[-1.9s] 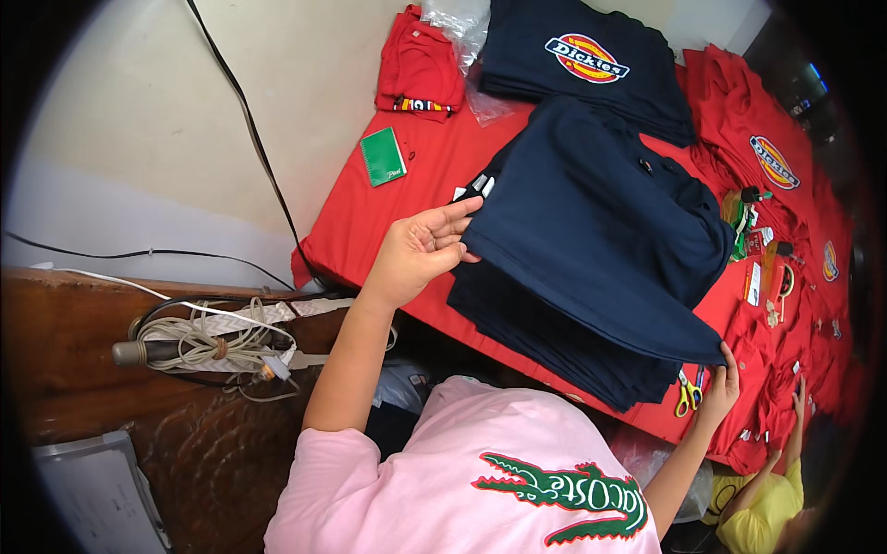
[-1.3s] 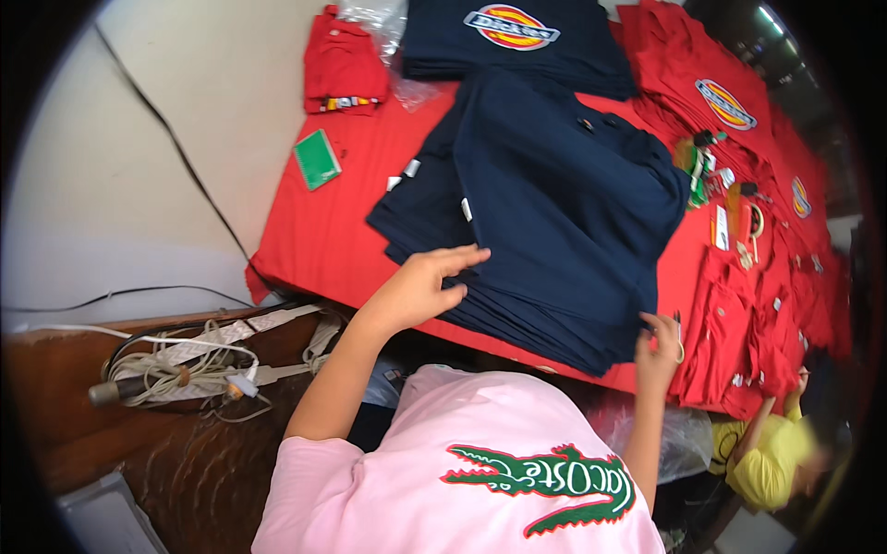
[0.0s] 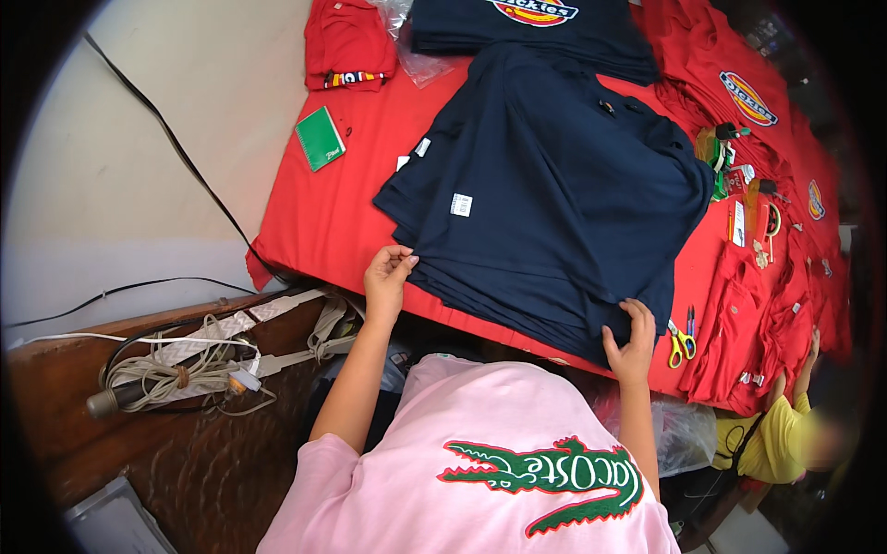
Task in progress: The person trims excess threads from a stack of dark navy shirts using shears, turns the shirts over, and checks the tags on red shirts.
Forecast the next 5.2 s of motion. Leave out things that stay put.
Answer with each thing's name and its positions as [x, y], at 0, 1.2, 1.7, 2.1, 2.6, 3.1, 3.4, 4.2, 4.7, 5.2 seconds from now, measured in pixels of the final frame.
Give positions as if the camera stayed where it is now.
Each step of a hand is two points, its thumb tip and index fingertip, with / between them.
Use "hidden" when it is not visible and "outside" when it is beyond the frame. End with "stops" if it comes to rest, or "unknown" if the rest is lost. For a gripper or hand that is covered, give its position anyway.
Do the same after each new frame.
yellow-handled scissors: [679, 341] [679, 341] [679, 341] [683, 338] [671, 342] [674, 331] [672, 326] [653, 339] [624, 329] [618, 319]
navy T-shirt: [554, 194] [552, 190] [612, 111] [588, 138] stops
navy T-shirt: hidden hidden [555, 240] [555, 240] [550, 233] [569, 247] [570, 256] [587, 259] [586, 251] [598, 249]
left hand: [414, 257]/[410, 253] [355, 225]/[358, 220] [437, 89]/[421, 56] [401, 244]/[405, 237] [532, 302]/[532, 288] [555, 316]/[557, 311] [579, 336]/[581, 313] [575, 328]/[565, 302] [580, 309]/[572, 283] [593, 312]/[576, 269]
right hand: [614, 330]/[627, 307] [632, 343]/[629, 327] [753, 260]/[754, 250] [664, 346]/[674, 335] [680, 352]/[689, 349] [676, 347]/[689, 337] [675, 344]/[677, 337] [651, 361]/[648, 355] [635, 352]/[636, 337] [629, 342]/[633, 322]

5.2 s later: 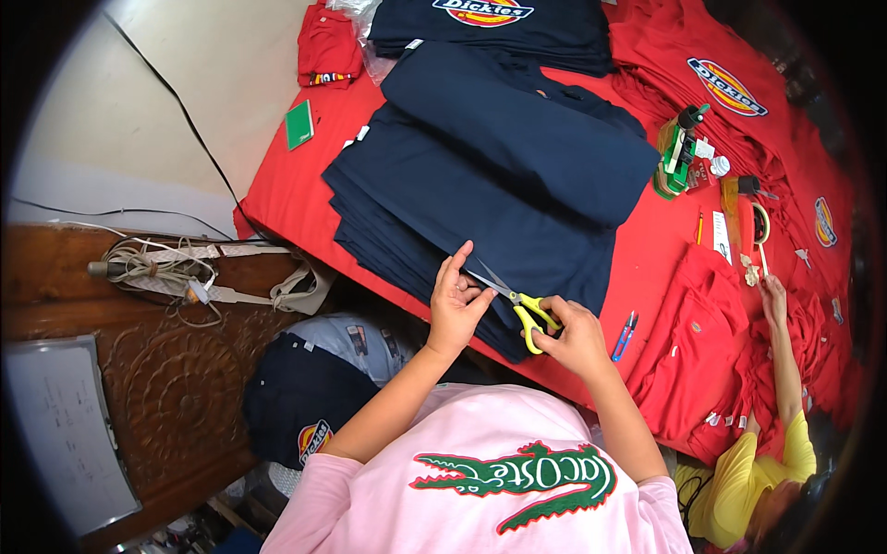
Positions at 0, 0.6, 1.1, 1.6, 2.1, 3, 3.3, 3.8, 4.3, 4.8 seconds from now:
yellow-handled scissors: [520, 302] [510, 294] [502, 286] [491, 276] [490, 241] [428, 217] [432, 212] [506, 289] [738, 138] [603, 322]
navy T-shirt: [474, 215] [475, 209] [473, 200] [473, 205] [472, 209] [469, 193] [471, 190] [483, 206] [523, 119] [522, 128]
navy T-shirt: hidden hidden hidden hidden hidden hidden hidden hidden [418, 205] [470, 240]
left hand: [492, 290]/[471, 242] [480, 278]/[458, 234] [469, 266]/[448, 225] [459, 255]/[437, 217] [467, 261]/[445, 225] [362, 168]/[323, 132] [362, 168]/[320, 128] [350, 169]/[326, 139] [333, 39]/[321, 15] [473, 316]/[480, 307]
right hand: [536, 333]/[545, 312] [528, 325]/[538, 307] [521, 317]/[530, 302] [514, 307]/[521, 295] [504, 274]/[508, 267] [443, 252]/[453, 248] [442, 254]/[459, 234] [530, 315]/[532, 287] [717, 189]/[737, 171] [590, 333]/[591, 332]

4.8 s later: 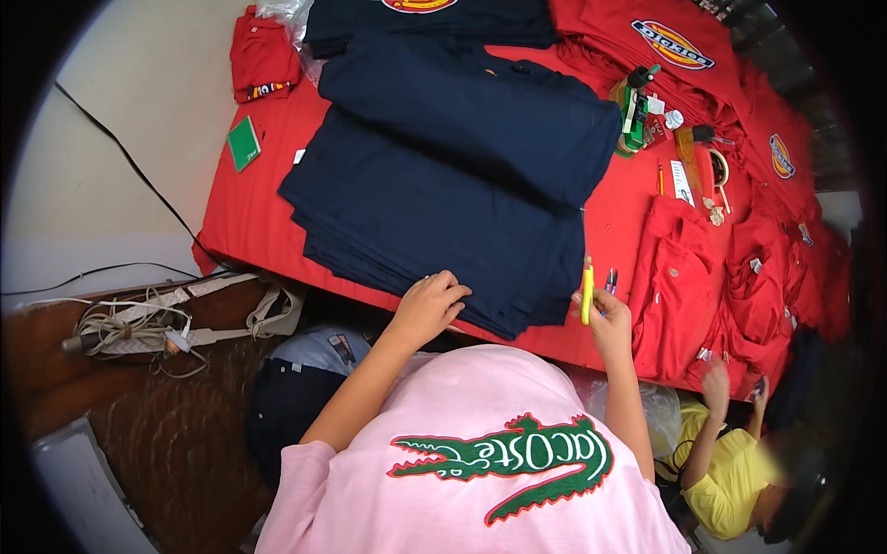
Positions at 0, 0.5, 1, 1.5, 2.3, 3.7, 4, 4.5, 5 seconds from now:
yellow-handled scissors: [588, 284] [523, 267] [501, 253] [508, 255] [519, 253] [595, 257] [526, 270] [526, 288] [526, 286]
navy T-shirt: [443, 229] [438, 209] [425, 205] [421, 198] [421, 199] [468, 112] stops
left hand: [459, 302]/[464, 292] [472, 292]/[472, 292] [458, 280]/[457, 278] [369, 262]/[372, 261] [302, 183]/[301, 191] [393, 247]/[399, 240] [445, 288]/[449, 286] [437, 265]/[420, 266] [479, 276]/[460, 248]
right hand: [576, 296]/[576, 295] [508, 294]/[516, 298] [490, 290]/[500, 284] [505, 295]/[511, 285] [513, 292]/[520, 283] [569, 283]/[573, 276] [525, 299]/[532, 296] [536, 312]/[543, 307] [545, 313]/[551, 293]

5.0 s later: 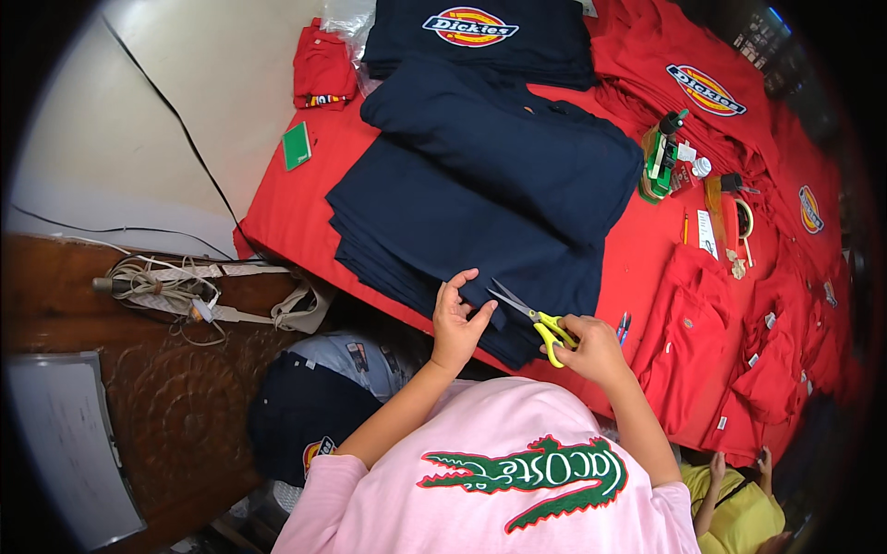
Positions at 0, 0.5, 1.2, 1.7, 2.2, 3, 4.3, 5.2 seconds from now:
yellow-handled scissors: [538, 320] [525, 322] [519, 318] [514, 314] [501, 306] [549, 260] [567, 296] [663, 207]
navy T-shirt: [468, 233] [465, 231] [464, 229] [463, 231] [464, 232] [456, 215] [440, 216] [503, 148]
left hand: [492, 303]/[479, 274] [490, 310]/[471, 267] [477, 304]/[449, 258] [471, 303]/[449, 260] [463, 294]/[438, 253] [352, 209]/[361, 197] [255, 200]/[295, 174] [373, 167]/[392, 153]
right hand: [552, 348]/[561, 330] [540, 349]/[546, 331] [532, 346]/[540, 329] [529, 343]/[535, 330] [515, 330]/[526, 322] [514, 294]/[531, 278] [543, 318]/[560, 310] [613, 231]/[623, 226]

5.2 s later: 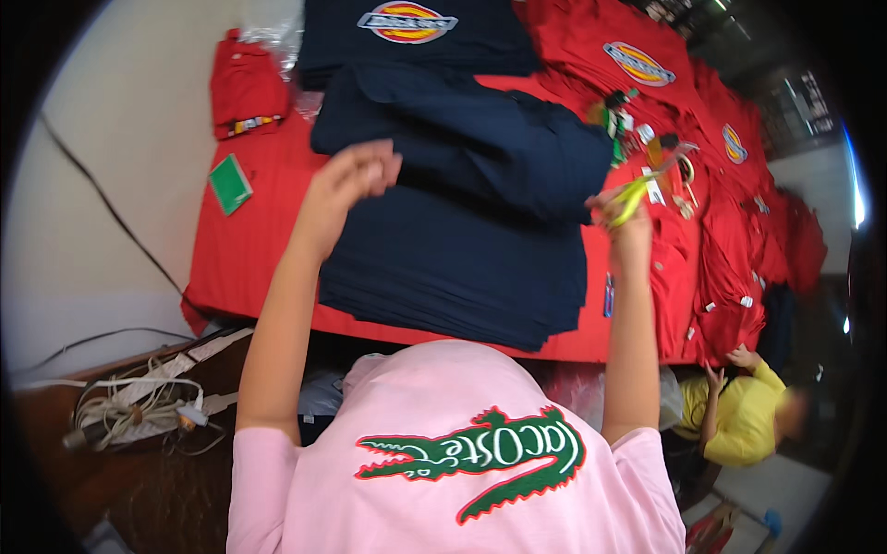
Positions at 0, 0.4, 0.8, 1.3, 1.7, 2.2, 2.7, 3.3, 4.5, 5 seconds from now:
yellow-handled scissors: [642, 184] [544, 305] [548, 299] [548, 296] [536, 293] [529, 298] [518, 292] [502, 286] [475, 270] [461, 267]
navy T-shirt: [455, 266] [455, 266] [454, 257] [469, 247] [481, 241] [475, 239] [468, 242] [461, 240] [433, 230] [425, 229]
left hand: [371, 190]/[382, 169] [450, 306]/[456, 299] [461, 301]/[448, 282] [495, 294]/[479, 276] [508, 294]/[478, 257] [487, 291]/[466, 264] [486, 293]/[456, 258] [470, 284]/[437, 256] [447, 276]/[405, 247] [437, 273]/[392, 243]
right hand: [602, 211]/[607, 205] [554, 322]/[557, 305] [552, 324]/[556, 316] [564, 317]/[566, 300] [558, 314]/[559, 295] [549, 317]/[549, 303] [541, 309]/[540, 300] [526, 302]/[525, 294] [498, 288]/[501, 280] [482, 283]/[487, 274]

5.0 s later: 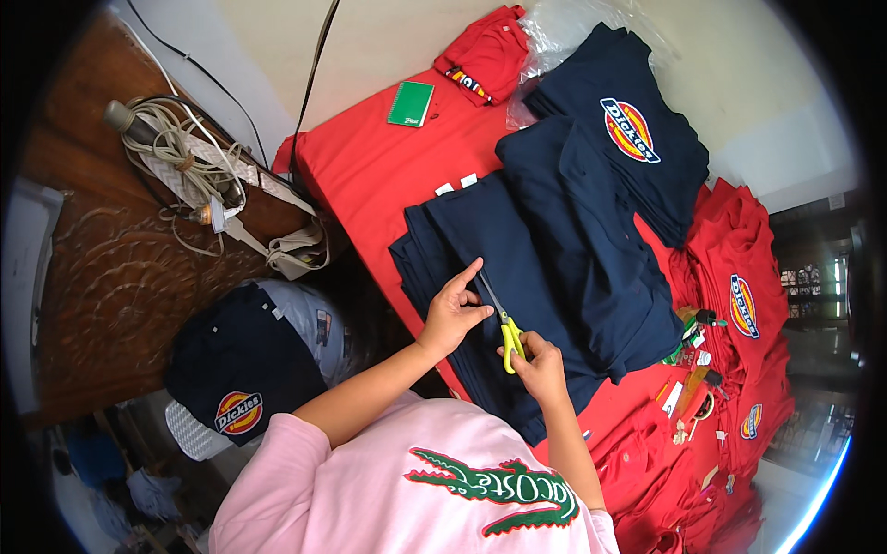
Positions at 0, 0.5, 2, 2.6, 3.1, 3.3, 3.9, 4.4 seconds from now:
yellow-handled scissors: [506, 325] [514, 311] [489, 264] [528, 275] [520, 386] [526, 398] [669, 378] [651, 333]
navy T-shirt: [513, 277] [500, 272] [508, 263] [504, 278] [508, 303] [508, 309] [586, 282] [570, 264]
left hand: [490, 313]/[481, 262] [482, 309]/[468, 275] [456, 225]/[452, 195] [451, 224]/[448, 200] [433, 209]/[424, 218] [426, 201]/[416, 216] [508, 128]/[501, 142] unknown
right hand: [509, 350]/[518, 348] [496, 330]/[516, 327] [490, 293]/[504, 287] [507, 299]/[518, 302] [507, 399]/[537, 400] [524, 418]/[538, 412] [642, 380]/[651, 374] [640, 325]/[639, 330]

